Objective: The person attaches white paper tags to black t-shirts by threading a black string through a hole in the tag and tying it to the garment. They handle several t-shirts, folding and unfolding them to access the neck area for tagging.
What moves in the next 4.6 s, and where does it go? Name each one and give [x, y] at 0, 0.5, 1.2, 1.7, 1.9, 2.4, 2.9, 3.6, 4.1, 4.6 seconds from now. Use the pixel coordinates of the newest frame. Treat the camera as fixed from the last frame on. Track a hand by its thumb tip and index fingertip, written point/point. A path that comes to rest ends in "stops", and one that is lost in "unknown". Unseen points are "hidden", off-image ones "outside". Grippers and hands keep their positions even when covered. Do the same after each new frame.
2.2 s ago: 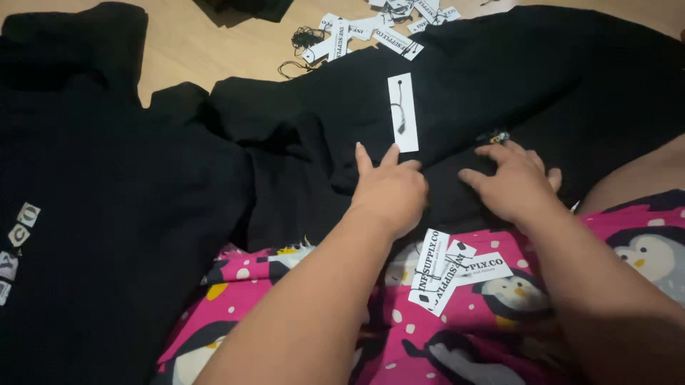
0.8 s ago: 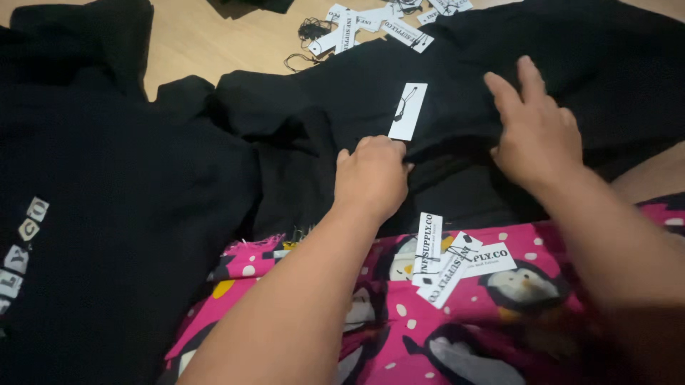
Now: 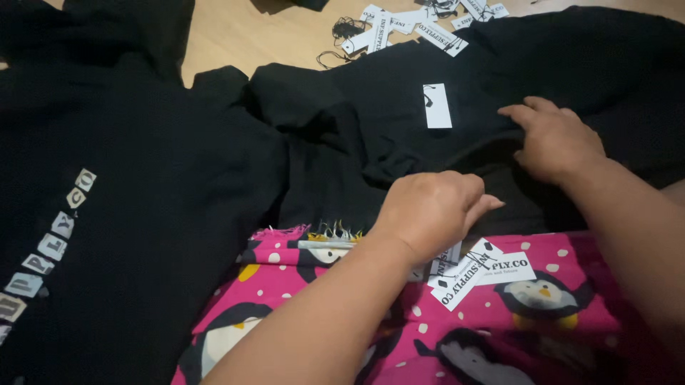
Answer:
black t-shirt with teal cartoon logo: [466, 128] [469, 128] [477, 124] [462, 108] [462, 104] [459, 113] [449, 118] [323, 43] [34, 222] outside
white paper tag with black string: [437, 106] [437, 106] [446, 104] [453, 52] [451, 63] [444, 75] [446, 72] hidden hidden outside
left hand: [498, 200]/[464, 211] [399, 181]/[410, 136] [379, 181]/[394, 132] [359, 136]/[373, 113] [350, 151]/[366, 133] [344, 168]/[357, 118] [332, 146]/[336, 150] [144, 99]/[159, 94] outside outside
right hand: [521, 154]/[502, 108] [534, 145]/[509, 124] [555, 151]/[537, 129] [552, 146]/[557, 90] [548, 131]/[606, 105] [570, 63]/[576, 129] [528, 98]/[534, 103] outside [110, 107]/[149, 85] outside

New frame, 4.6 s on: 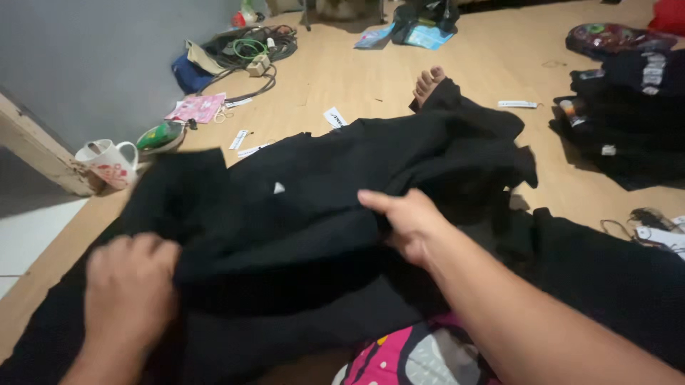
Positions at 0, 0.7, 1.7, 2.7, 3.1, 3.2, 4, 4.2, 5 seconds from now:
black t-shirt with teal cartoon logo: [294, 230] [315, 249] [312, 239] [310, 227] [309, 224] [309, 225] [309, 222] [308, 227] [312, 213]
white paper tag with black string: [278, 188] [291, 201] hidden hidden hidden hidden hidden hidden hidden
left hand: [168, 268]/[173, 258] [259, 350]/[225, 281] [266, 210]/[263, 190] [229, 191]/[224, 208] [226, 193]/[219, 209] [222, 199]/[223, 208] [249, 185]/[234, 167] [229, 174]/[222, 164] [324, 224]/[307, 179]
right hand: [361, 196]/[366, 190] [410, 244]/[455, 196] [371, 172]/[372, 149] [391, 125]/[393, 122] [369, 145]/[365, 121] [366, 154]/[357, 120] [341, 141]/[340, 134] [343, 144]/[338, 131] [328, 202]/[331, 158]

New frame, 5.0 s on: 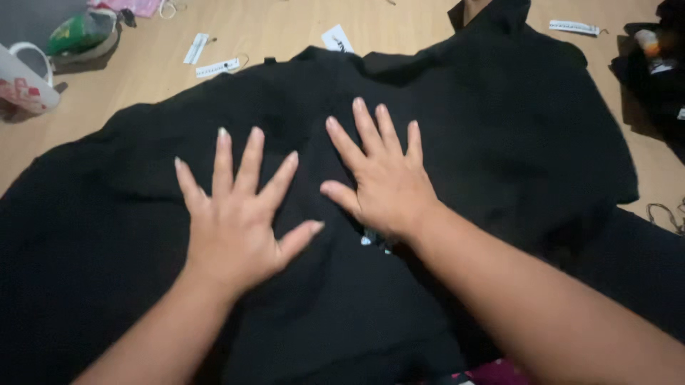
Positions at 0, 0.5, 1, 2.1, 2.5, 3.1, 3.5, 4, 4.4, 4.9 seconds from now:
black t-shirt with teal cartoon logo: [300, 209] [320, 219] [324, 228] [550, 229] stops
left hand: [316, 225]/[292, 157] [295, 361]/[278, 270] [262, 361]/[276, 324] [460, 292]/[451, 306] outside outside outside outside outside outside
right hand: [322, 187]/[329, 120] [366, 230]/[377, 165] [384, 260]/[391, 190] [429, 279]/[411, 236] [634, 363]/[629, 326] outside outside outside outside outside

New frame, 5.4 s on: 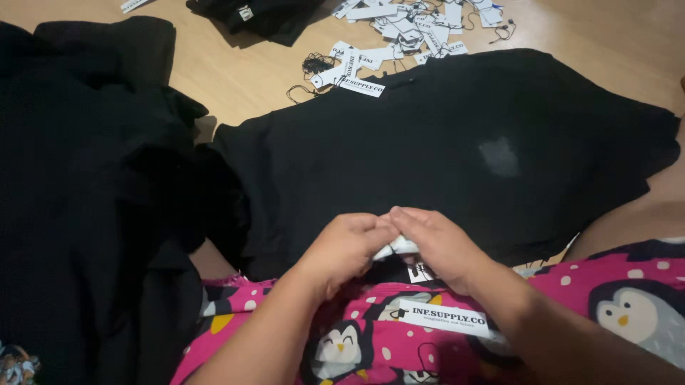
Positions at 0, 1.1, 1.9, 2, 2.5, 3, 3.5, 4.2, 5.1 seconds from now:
white INF.SUPPLY.CO tag with black string: [396, 247] [372, 197] [387, 219] [387, 219] [379, 214] [382, 173] [389, 163] [392, 177] [391, 176]
left hand: [396, 230]/[396, 240] [376, 174]/[378, 172] [392, 209]/[390, 202] [391, 209]/[393, 202] [388, 207]/[385, 200] [375, 165]/[380, 164] [380, 160]/[386, 156] [396, 179]/[403, 194] [380, 174]/[386, 168]
right hand: [392, 208]/[381, 232] [410, 175]/[408, 165] [390, 196]/[398, 181] [390, 195]/[403, 175] [384, 193]/[390, 175] [395, 156]/[394, 164] [401, 161]/[413, 145] [399, 160]/[394, 163] [401, 170]/[396, 177]

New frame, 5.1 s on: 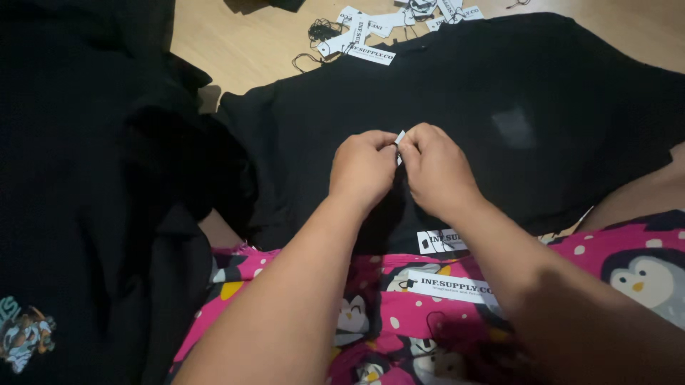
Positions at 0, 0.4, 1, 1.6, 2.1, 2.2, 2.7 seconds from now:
white INF.SUPPLY.CO tag with black string: [399, 149] [399, 155] [396, 145] [399, 167] [407, 164] [409, 160] [415, 163]
left hand: [389, 146]/[395, 141] [394, 154]/[400, 151] [394, 145]/[392, 134] [392, 138]/[392, 145] [404, 144]/[398, 147] [405, 143]/[398, 146] [411, 140]/[403, 144]
right hand: [410, 142]/[404, 150] [411, 147]/[405, 150] [407, 144]/[419, 131] [403, 152]/[407, 141] [411, 147]/[405, 148] [411, 142]/[405, 145] [417, 137]/[412, 140]

